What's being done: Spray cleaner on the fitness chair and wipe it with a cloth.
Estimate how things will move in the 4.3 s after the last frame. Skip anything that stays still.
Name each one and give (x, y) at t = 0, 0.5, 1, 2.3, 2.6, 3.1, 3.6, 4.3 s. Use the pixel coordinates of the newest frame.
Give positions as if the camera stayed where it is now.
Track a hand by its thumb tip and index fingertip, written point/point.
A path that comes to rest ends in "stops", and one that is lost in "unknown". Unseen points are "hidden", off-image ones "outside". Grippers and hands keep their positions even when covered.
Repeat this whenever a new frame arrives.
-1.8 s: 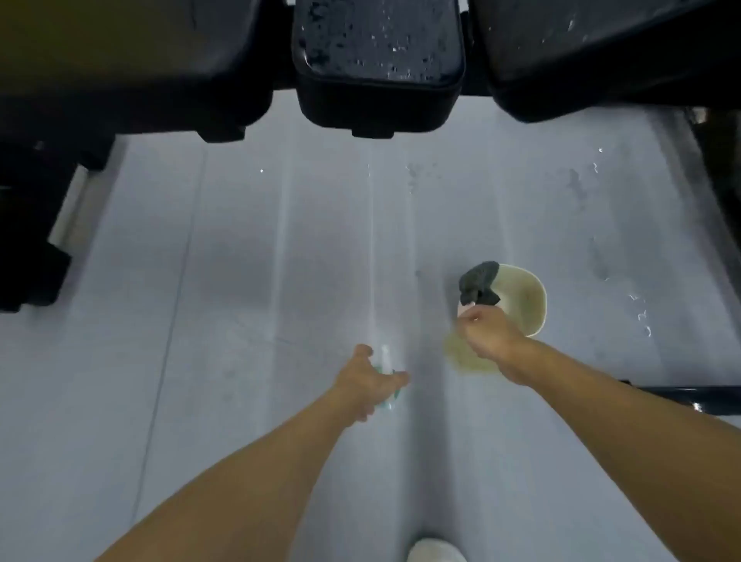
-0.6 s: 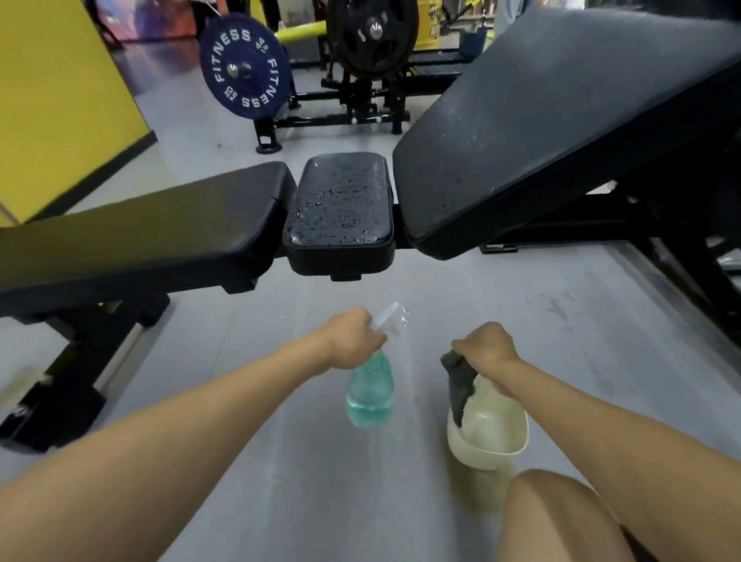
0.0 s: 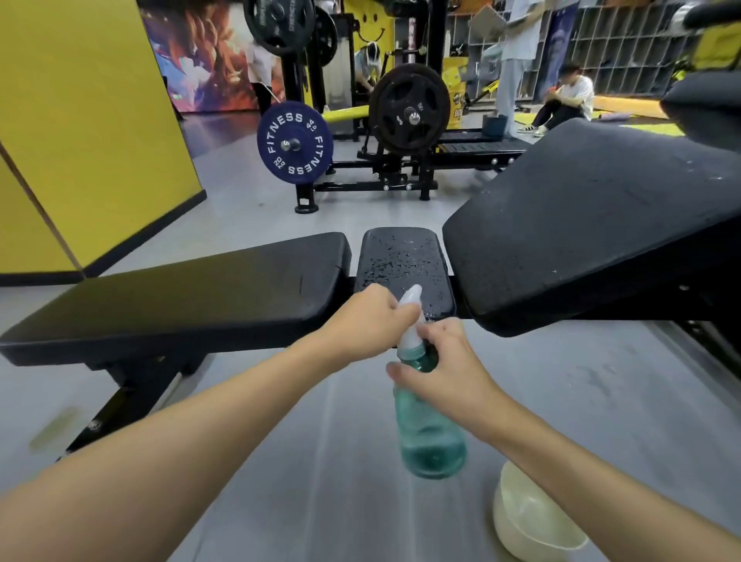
green spray bottle: (427, 417) (218, 307) (119, 339) (263, 390) (314, 403) (372, 454) (414, 501) (420, 513)
dark grey cloth: (426, 357) (214, 250) (7, 328) (154, 316) (190, 317) (263, 387) (343, 435) hidden
left hand: (417, 308)/(390, 327) (235, 226)/(258, 248) (30, 303)/(50, 294) (162, 289)/(201, 276) (204, 290)/(239, 281) (303, 355)/(306, 365) (366, 442)/(361, 432) (323, 283)/(334, 302)
right hand: (394, 363)/(396, 351) (197, 219)/(204, 244) (68, 277)/(77, 249) (202, 311)/(199, 298) (243, 312)/(256, 287) (318, 361)/(348, 373) (397, 454)/(419, 465) (350, 311)/(351, 313)

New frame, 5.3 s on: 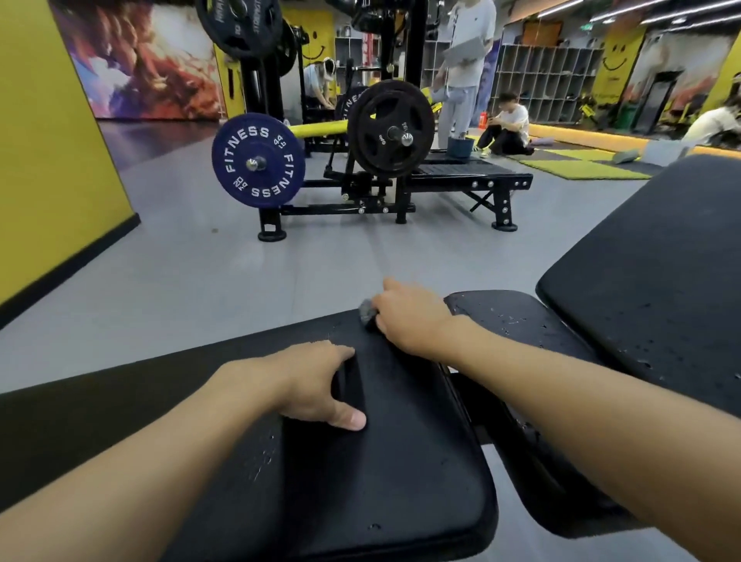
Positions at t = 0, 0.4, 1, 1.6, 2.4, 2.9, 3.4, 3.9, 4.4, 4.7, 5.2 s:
dark grey cloth: (369, 313) (383, 300) (397, 300) (417, 315) (407, 350) (378, 393) (420, 384) (436, 419) (402, 483) (391, 503) (417, 451)
left hand: (364, 424)/(354, 344) (331, 405)/(341, 349) (339, 402)/(343, 349) (343, 399)/(335, 354) (355, 449)/(344, 389) (353, 448)/(334, 390) (357, 442)/(344, 383) (356, 443)/(358, 383) (357, 439)/(359, 383) (358, 438)/(344, 397) (312, 430)/(332, 388)
right hand: (388, 310)/(385, 309) (401, 301)/(394, 300) (404, 301)/(394, 302) (425, 319)/(412, 320) (417, 353)/(401, 352) (380, 407)/(367, 399) (423, 398)/(410, 389) (447, 432)/(429, 412) (402, 529)/(396, 501) outside/(390, 541) (423, 462)/(418, 445)

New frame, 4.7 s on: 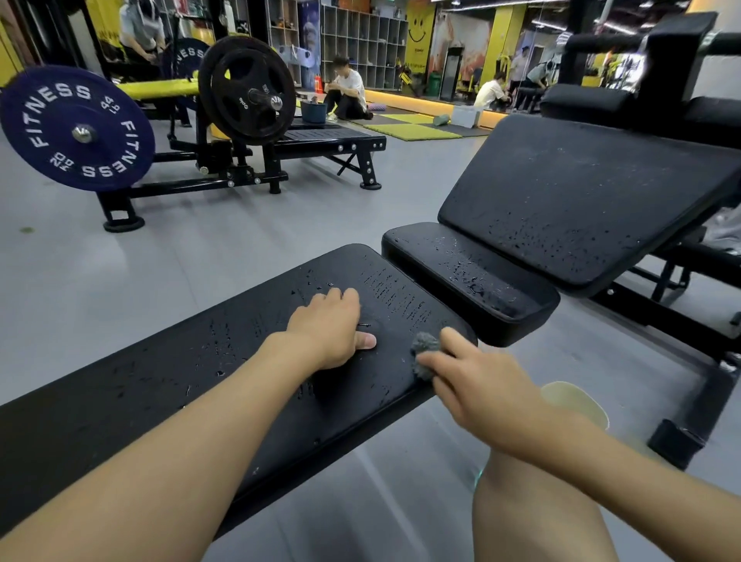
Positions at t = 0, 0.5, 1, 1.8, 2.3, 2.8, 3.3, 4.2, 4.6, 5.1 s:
dark grey cloth: (425, 353) (425, 323) (395, 315) (361, 309) (368, 270) (328, 283) hidden hidden (282, 296) (312, 294)
left hand: (374, 338)/(349, 317) (337, 345)/(334, 315) (327, 349)/(319, 297) (305, 337)/(300, 291) (304, 335)/(298, 284) (304, 336)/(290, 289) (304, 335)/(293, 283) (305, 329)/(277, 293) (301, 329)/(278, 323) (299, 372)/(284, 347)
right hand: (436, 382)/(428, 378) (434, 325)/(422, 321) (403, 314)/(386, 310) (367, 307)/(352, 310) (380, 267)/(364, 271) (332, 287)/(320, 292) (336, 259)/(329, 262) (301, 272)/(295, 271) (290, 296)/(275, 300) (318, 289)/(307, 292)

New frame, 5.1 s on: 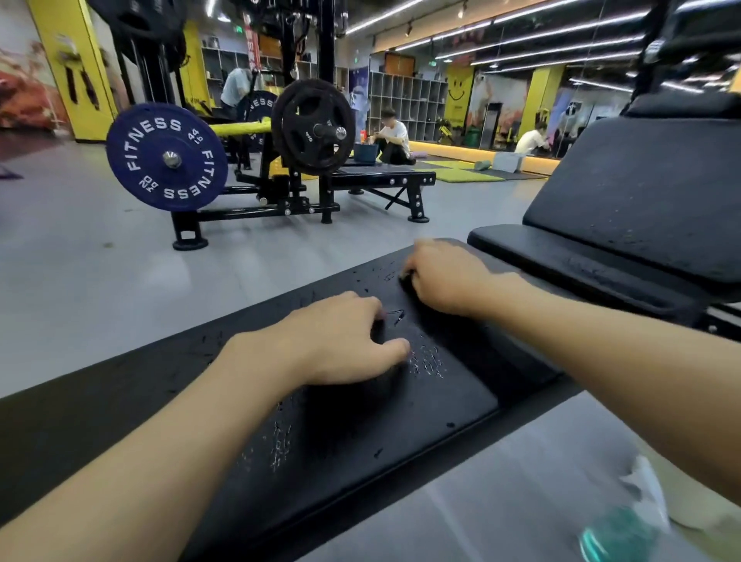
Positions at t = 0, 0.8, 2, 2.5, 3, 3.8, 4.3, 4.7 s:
dark grey cloth: (406, 278) (422, 286) (433, 348) (488, 333) (454, 404) (423, 337) (399, 320) (414, 296)
left hand: (413, 347)/(382, 328) (414, 355)/(388, 319) (412, 353)/(385, 326) (412, 353)/(389, 329) (411, 354)/(393, 327) (357, 348)/(377, 329) (354, 341)/(360, 325) (343, 339)/(349, 316)
right hand: (415, 271)/(400, 277) (436, 282)/(411, 289) (445, 343)/(414, 345) (490, 324)/(469, 321) (472, 425)/(445, 423) (430, 328)/(419, 333) (409, 310)/(391, 314) (418, 288)/(406, 291)

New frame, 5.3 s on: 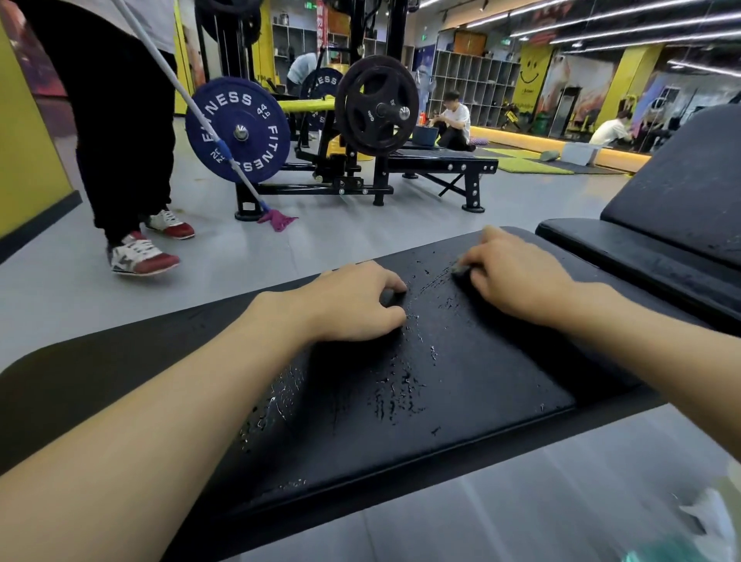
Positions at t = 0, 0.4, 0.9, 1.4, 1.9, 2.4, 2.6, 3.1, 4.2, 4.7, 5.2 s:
dark grey cloth: (461, 271) (446, 270) (426, 258) (417, 257) (430, 245) (369, 275) (406, 253) (377, 287) (432, 300) (403, 365) (421, 374)
left hand: (402, 312)/(405, 292) (406, 311)/(400, 286) (402, 312)/(393, 287) (401, 311)/(390, 282) (400, 309)/(381, 281) (374, 311)/(360, 286) (373, 309)/(357, 280) (370, 310)/(360, 279) (374, 341)/(375, 299) (379, 356)/(377, 306) (375, 346)/(377, 308)
right hand: (468, 265)/(449, 270) (453, 261)/(446, 269) (440, 257)/(425, 264) (428, 256)/(421, 262) (439, 240)/(426, 248) (379, 276)/(371, 281) (417, 250)/(404, 255) (391, 289)/(370, 295) (443, 294)/(420, 299) (419, 364)/(387, 368) (427, 383)/(394, 378)

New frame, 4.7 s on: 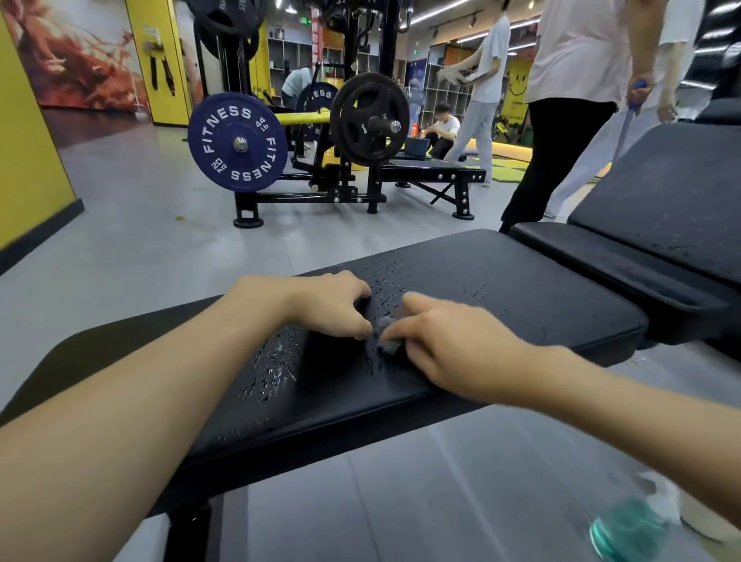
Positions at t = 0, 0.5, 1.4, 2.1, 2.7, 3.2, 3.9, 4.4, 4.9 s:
dark grey cloth: (389, 336) (403, 341) (389, 310) (342, 315) (339, 304) (371, 262) (328, 269) (332, 269) (299, 303)
left hand: (370, 333)/(369, 294) (367, 325)/(369, 296) (339, 298)/(350, 289) (325, 293)/(334, 281) (307, 290)/(321, 273) (308, 289)/(315, 272) (294, 296)/(296, 282) (289, 301)/(289, 286) (283, 306)/(299, 288)
right hand: (401, 334)/(376, 340) (407, 347)/(382, 346) (388, 302)/(376, 304) (348, 317)/(331, 322) (345, 299)/(330, 306) (379, 257)/(365, 266) (332, 265)/(330, 269) (342, 266)/(326, 274) (310, 312)/(289, 321)

